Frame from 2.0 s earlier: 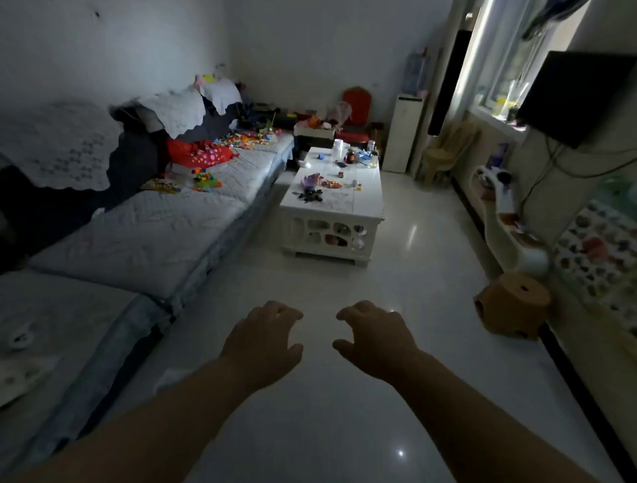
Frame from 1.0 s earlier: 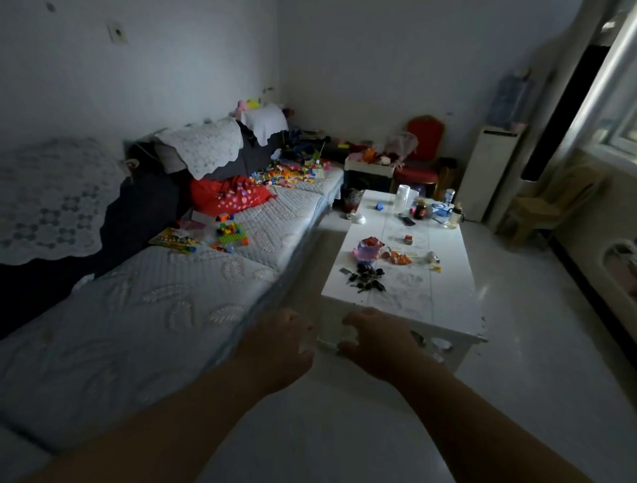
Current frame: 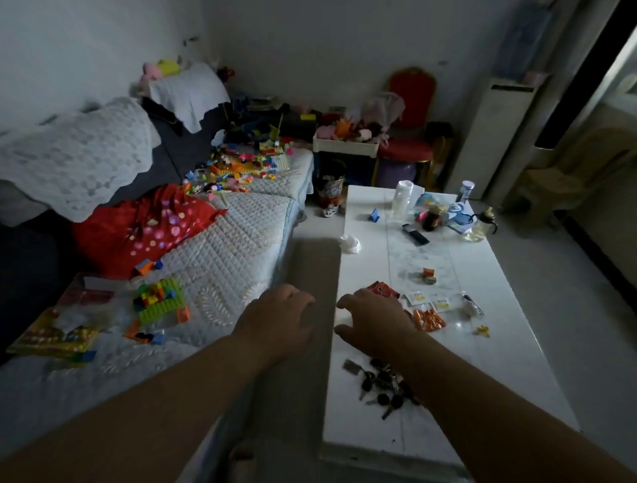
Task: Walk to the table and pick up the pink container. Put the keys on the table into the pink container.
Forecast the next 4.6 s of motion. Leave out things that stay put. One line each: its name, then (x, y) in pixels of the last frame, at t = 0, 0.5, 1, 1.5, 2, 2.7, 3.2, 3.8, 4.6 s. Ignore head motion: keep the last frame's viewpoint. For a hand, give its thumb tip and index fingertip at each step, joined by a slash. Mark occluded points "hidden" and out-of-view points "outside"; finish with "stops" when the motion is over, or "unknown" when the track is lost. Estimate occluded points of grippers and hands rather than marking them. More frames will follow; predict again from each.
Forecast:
left hand: (315, 323)/(314, 293) (343, 259)/(356, 247) (407, 256)/(425, 248) (424, 274)/(445, 277) (428, 323)/(449, 323) (349, 330)/(369, 327) (327, 330)/(345, 325) (357, 333)/(380, 303) (364, 330)/(388, 313)
right hand: (332, 325)/(337, 302) (362, 270)/(372, 259) (418, 265)/(436, 259) (438, 288)/(462, 291) (433, 327)/(455, 329) (355, 332)/(372, 331) (330, 334)/(346, 333) (354, 347)/(370, 354) (374, 384)/(372, 391)

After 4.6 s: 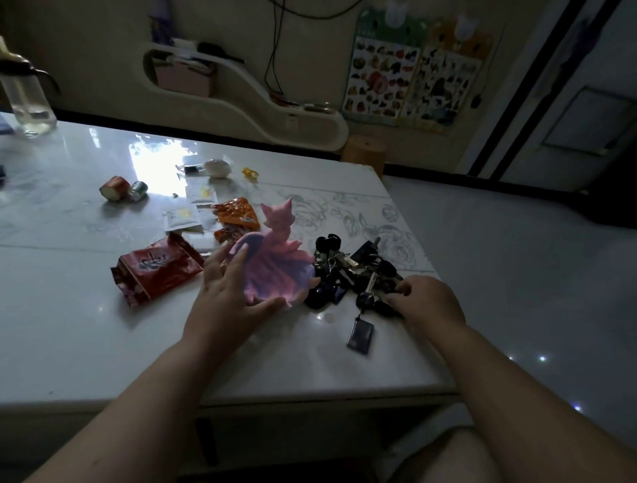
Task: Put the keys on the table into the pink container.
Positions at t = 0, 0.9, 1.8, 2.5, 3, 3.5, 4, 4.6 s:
keys with rectangular fob: (366, 317) (362, 249) (284, 266) stops
single black-headed key: (393, 292) (393, 292) hidden (397, 296) (332, 239) (298, 263) stops
keys with black remote: (323, 293) (323, 293) (323, 293) (323, 293) (323, 293) (323, 293) (326, 289) (355, 232)
right hand: (384, 293)/(393, 300) (366, 229)/(370, 231) (325, 228)/(331, 226) (384, 301)/(398, 290) (335, 233)/(335, 236) (321, 248)/(321, 253) (341, 261)/(334, 259) (376, 200)/(374, 203)

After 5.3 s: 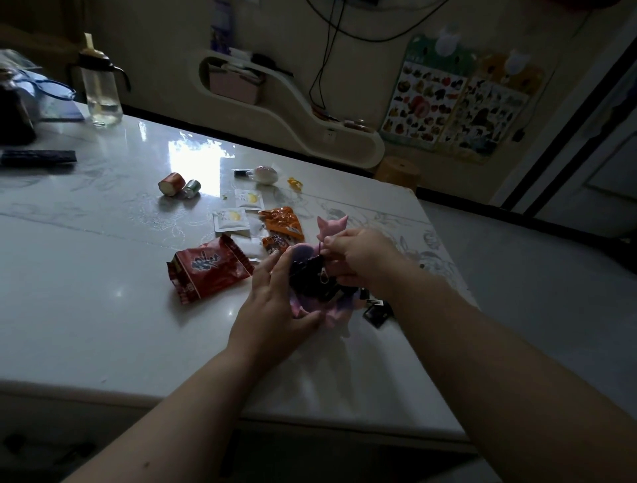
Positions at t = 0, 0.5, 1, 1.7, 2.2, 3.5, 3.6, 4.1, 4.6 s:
large key bunch with metal clasp: (378, 312) (378, 312) (393, 307) (441, 273) (364, 256) (320, 281) stops
keys with panda keychain: (370, 271) (370, 271) (370, 271) (370, 271) (370, 271) (402, 317) stops
right hand: (325, 238)/(320, 246) (382, 248)/(381, 242) (390, 300)/(394, 302) (466, 229)/(456, 230) (381, 208)/(370, 211) (387, 317)/(403, 316) (390, 315)/(405, 311) (399, 322)/(407, 319) (392, 342)/(406, 343)

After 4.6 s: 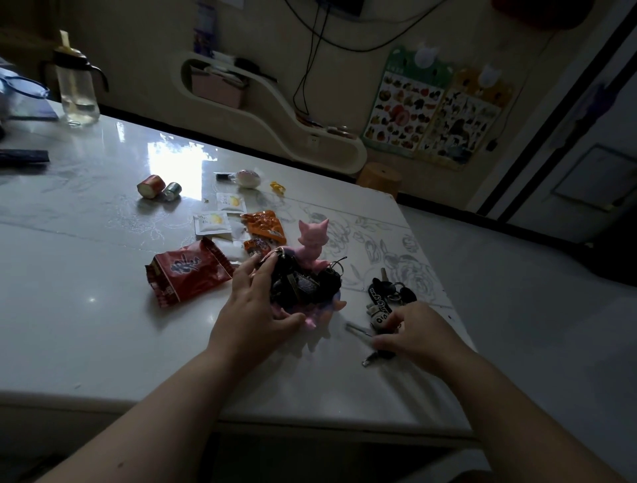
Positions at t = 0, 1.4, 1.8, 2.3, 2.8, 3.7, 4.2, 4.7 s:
pink fox-shaped container: (306, 285) (324, 305) (326, 303) (328, 303) (330, 299) (342, 304) (342, 305) (382, 323)
keys with panda keychain: (379, 320) (332, 281) (325, 300) (333, 302) stops
small ring of black keys: (398, 290) hidden hidden (393, 287) (411, 288) (363, 293) (366, 298) (403, 318)
left hand: (302, 317)/(277, 251) (316, 335)/(282, 253) (316, 335)/(284, 254) (317, 334)/(291, 263) (327, 340)/(303, 265) (323, 341)/(314, 270) (324, 341)/(313, 266) (395, 232)/(391, 259)
right hand: (371, 342)/(384, 342) (352, 240)/(347, 253) (343, 274)/(338, 279) (392, 295)/(400, 289) (416, 267)/(416, 277) (372, 270)/(371, 279) (377, 276)/(379, 279) (465, 214)/(452, 266)

